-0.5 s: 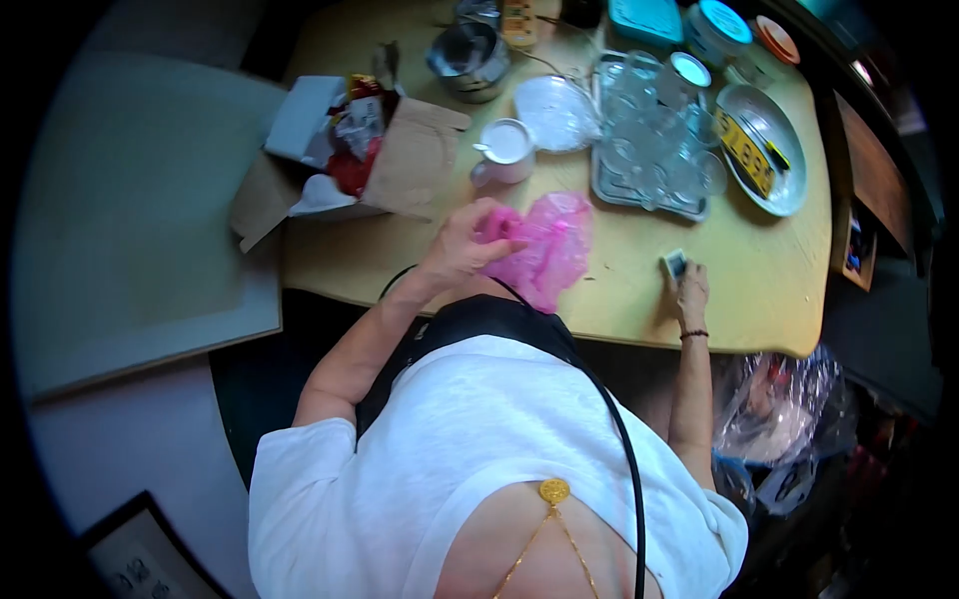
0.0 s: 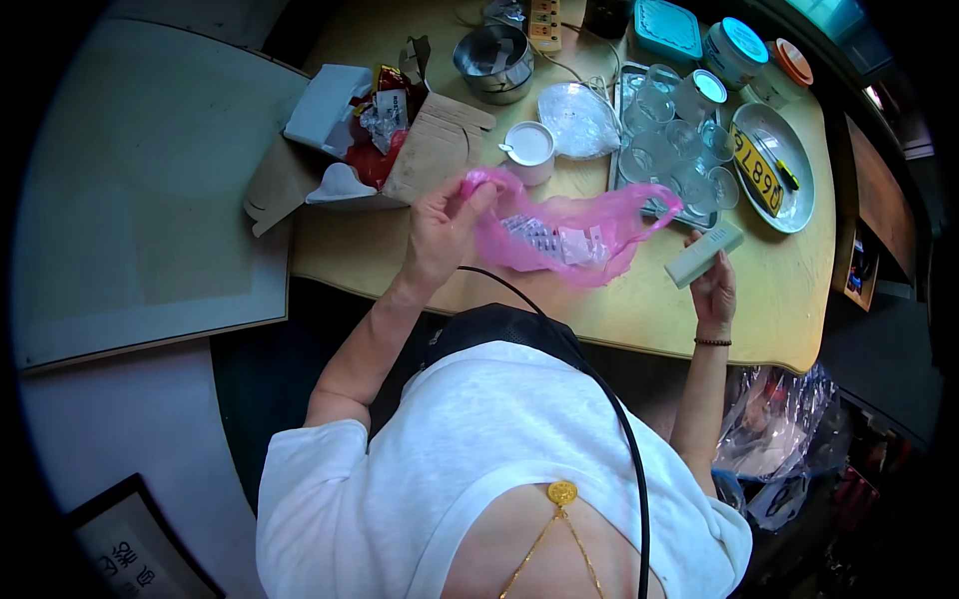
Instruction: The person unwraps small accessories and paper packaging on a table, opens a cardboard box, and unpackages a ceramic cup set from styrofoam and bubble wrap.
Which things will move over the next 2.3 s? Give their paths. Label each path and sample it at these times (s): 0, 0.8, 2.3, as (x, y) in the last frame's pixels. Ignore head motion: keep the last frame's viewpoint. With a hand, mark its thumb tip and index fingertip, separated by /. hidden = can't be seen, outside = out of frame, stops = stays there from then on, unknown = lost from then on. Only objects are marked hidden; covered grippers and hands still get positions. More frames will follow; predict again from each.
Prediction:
pink plastic bag: (566, 237) (538, 233) (538, 233)
white remote control: (703, 255) (653, 276) (873, 259)
left hand: (491, 189)/(501, 180) (449, 180)/(422, 178) (795, 281)/(789, 281)
right hand: (723, 252)/(708, 234) (635, 285)/(662, 242) (869, 261)/(871, 265)

